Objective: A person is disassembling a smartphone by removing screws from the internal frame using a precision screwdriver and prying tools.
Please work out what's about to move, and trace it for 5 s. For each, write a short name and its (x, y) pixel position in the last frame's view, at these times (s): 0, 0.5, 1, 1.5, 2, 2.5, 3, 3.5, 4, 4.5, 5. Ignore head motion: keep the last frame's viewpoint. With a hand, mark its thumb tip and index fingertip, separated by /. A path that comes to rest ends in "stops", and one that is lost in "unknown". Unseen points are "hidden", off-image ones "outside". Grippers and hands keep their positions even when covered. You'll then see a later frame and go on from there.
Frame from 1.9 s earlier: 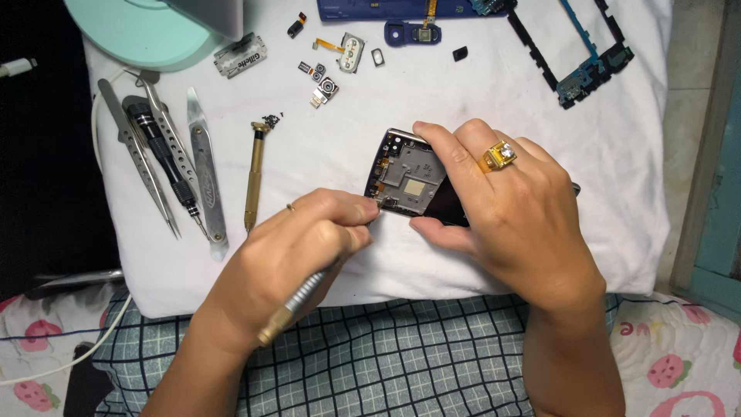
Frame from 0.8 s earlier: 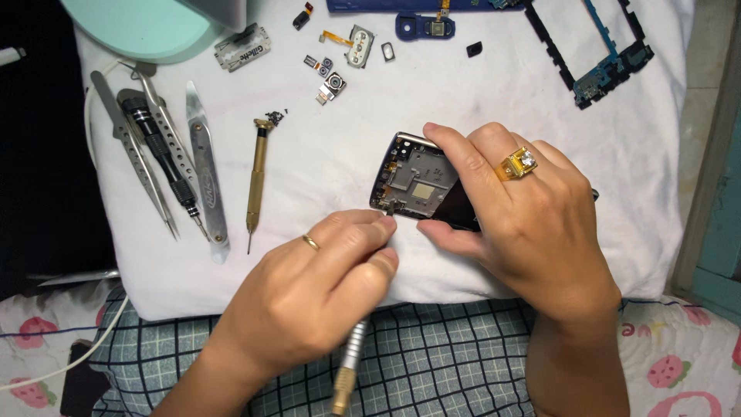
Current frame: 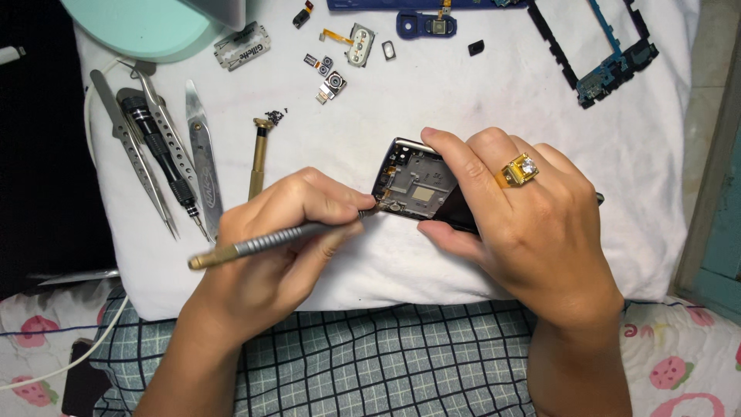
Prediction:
opened smartphone chassis: (482, 196) (483, 197) (481, 194) (484, 199) (486, 199) (484, 200) (475, 204) (488, 214) (472, 231) (470, 225) (461, 216)
gray precision knife with brass ends: (289, 235) (289, 234) (369, 321) (317, 282) (285, 224) (275, 193) (297, 297) (308, 330) (258, 336) (226, 316) (181, 287)
left hand: (352, 226)/(344, 223) (352, 229)/(346, 220) (391, 262)/(374, 277) (359, 241)/(356, 251) (352, 219)/(345, 219) (346, 209)/(337, 194) (361, 257)/(356, 252) (356, 324)/(331, 312) (338, 309)/(308, 291) (318, 289)/(299, 269) (281, 266)/(254, 236)
right hand: (409, 208)/(436, 133) (409, 212)/(433, 136) (415, 211)/(433, 132) (410, 211)/(434, 137) (411, 216)/(433, 141) (415, 216)/(430, 147) (417, 221)/(443, 141) (409, 248)/(477, 120) (408, 278)/(420, 147) (410, 256)/(436, 138) (419, 248)/(425, 136)

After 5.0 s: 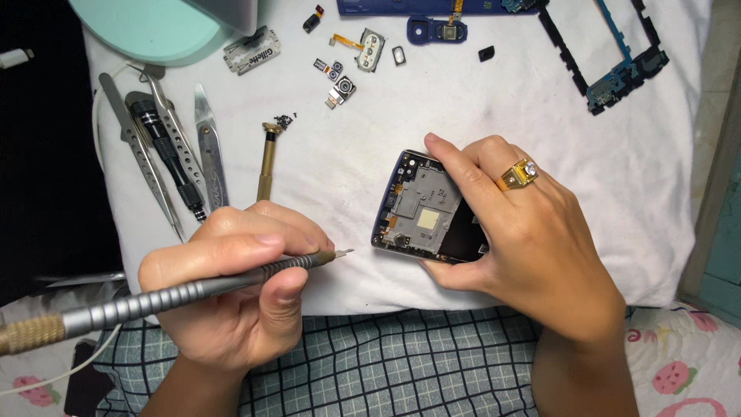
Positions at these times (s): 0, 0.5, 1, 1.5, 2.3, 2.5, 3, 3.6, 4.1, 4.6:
opened smartphone chassis: (471, 220) (465, 210) (466, 205) (466, 205) (460, 203) stops
gray precision knife with brass ends: (191, 292) (186, 234) (252, 203) (172, 247) (266, 209) (265, 225) (292, 238) (299, 236) stops
left hand: (291, 270)/(265, 240) (278, 247)/(260, 213) (299, 231)/(296, 194) (248, 258)/(229, 229) (324, 216)/(315, 199) (334, 228)/(328, 205) (351, 239)/(346, 217) (352, 237)/(353, 222) (350, 234)/(346, 216) (350, 235)/(345, 218)
right hand: (426, 251)/(434, 138) (418, 250)/(421, 143) (382, 295)/(381, 260) (430, 244)/(451, 267) (422, 255)/(434, 151) stops

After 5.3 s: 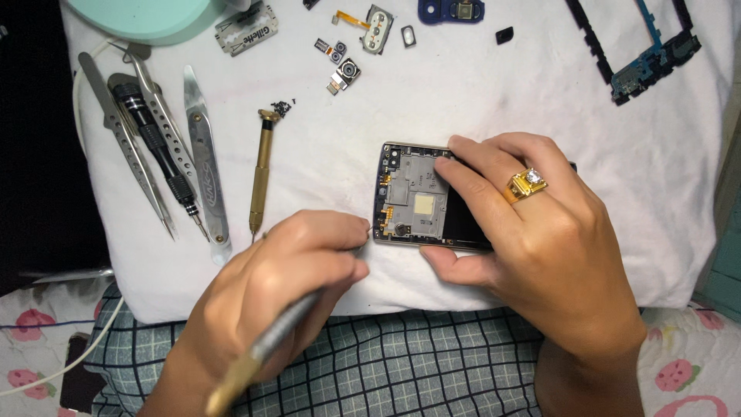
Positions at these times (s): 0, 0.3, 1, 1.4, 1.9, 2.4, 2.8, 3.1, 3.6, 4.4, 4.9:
gray precision knife with brass ends: (295, 315) (302, 335) (338, 331) (347, 330) (350, 325) (350, 323) (348, 322) (346, 323) (112, 294) (246, 194) (246, 194)
flat steel pry spatula: (206, 166) (206, 166) (206, 166) (206, 166) (206, 166) (206, 166) (206, 166) (206, 166) (206, 166) (213, 184) (319, 286)
left hand: (349, 278)/(348, 258) (354, 308)/(320, 311) (376, 306)/(339, 326) (381, 310)/(345, 337) (387, 311)/(348, 334) (377, 301)/(356, 322) (379, 301)/(357, 323) (378, 299)/(354, 326) (213, 286)/(170, 264) (231, 220)/(207, 218) (268, 276)/(275, 285)
right hand: (417, 224)/(451, 160) (422, 228)/(452, 173) (415, 221)/(450, 186) (410, 228)/(446, 183) (409, 244)/(448, 188) (415, 223)/(442, 182) (408, 229)/(441, 184) (407, 233)/(443, 187) (413, 226)/(444, 183) (437, 238)/(443, 174) (450, 247)/(469, 150)

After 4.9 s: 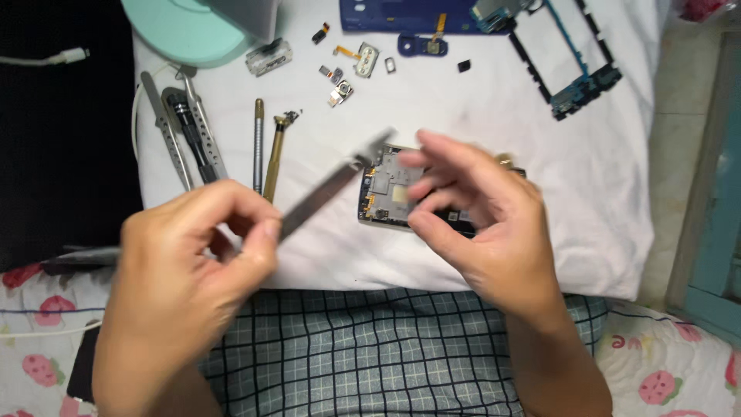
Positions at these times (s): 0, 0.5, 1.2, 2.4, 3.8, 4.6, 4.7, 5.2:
opened smartphone chassis: (440, 193) (440, 193) (440, 193) (435, 188) (427, 252) (413, 223) (413, 216) (394, 218)
flat steel pry spatula: (303, 211) (353, 209) (343, 261) (293, 202) (327, 254) (291, 242) (292, 244) (305, 221)
left hand: (268, 227)/(273, 235) (332, 219)/(309, 229) (378, 247)/(373, 233) (311, 188)/(311, 204) (345, 282)/(343, 267) (315, 261)/(313, 248) (326, 257)/(304, 248) (260, 284)/(310, 227)
right hand: (411, 212)/(423, 137) (424, 192)/(416, 191) (409, 199)/(410, 214) (420, 216)/(417, 143) (416, 252)/(443, 159) (449, 251)/(486, 169) (459, 270)/(473, 186) (412, 267)/(439, 131)

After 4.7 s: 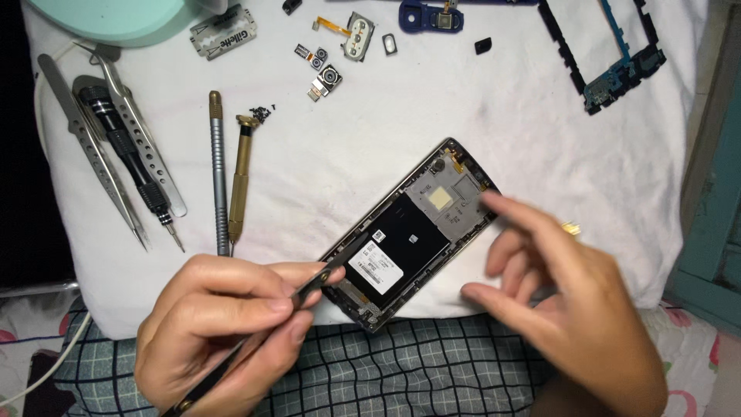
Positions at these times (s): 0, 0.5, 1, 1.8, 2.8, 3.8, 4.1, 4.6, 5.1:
opened smartphone chassis: (412, 235) (390, 238) (367, 244) (357, 252) stops
flat steel pry spatula: (264, 332) (275, 314) (245, 310) (323, 252) (334, 248) stops
left hand: (312, 312)/(283, 311) outside/(290, 284) (240, 334)/(274, 333) (358, 237)/(368, 221) (379, 241)/(377, 213) (379, 237)/(376, 212) stops
right hand: (468, 299)/(484, 199) (414, 296)/(448, 137) (416, 282)/(466, 170) (434, 292)/(472, 188) (433, 295)/(465, 194) stops

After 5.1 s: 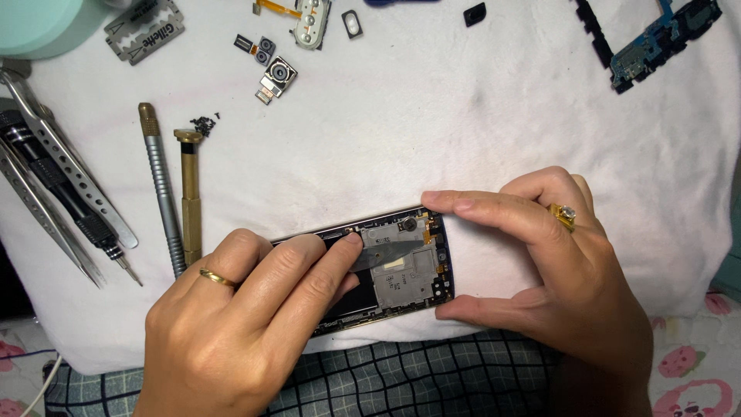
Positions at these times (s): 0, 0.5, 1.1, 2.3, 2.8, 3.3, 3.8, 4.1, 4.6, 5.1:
left hand: (351, 259)/(349, 231) (360, 264)/(350, 235) (360, 265)/(350, 236) (360, 268)/(348, 239) (360, 267)/(346, 240) (360, 270)/(346, 243) (358, 267)/(345, 245) (358, 267)/(348, 247) (358, 265)/(348, 245) (325, 244)/(350, 241)

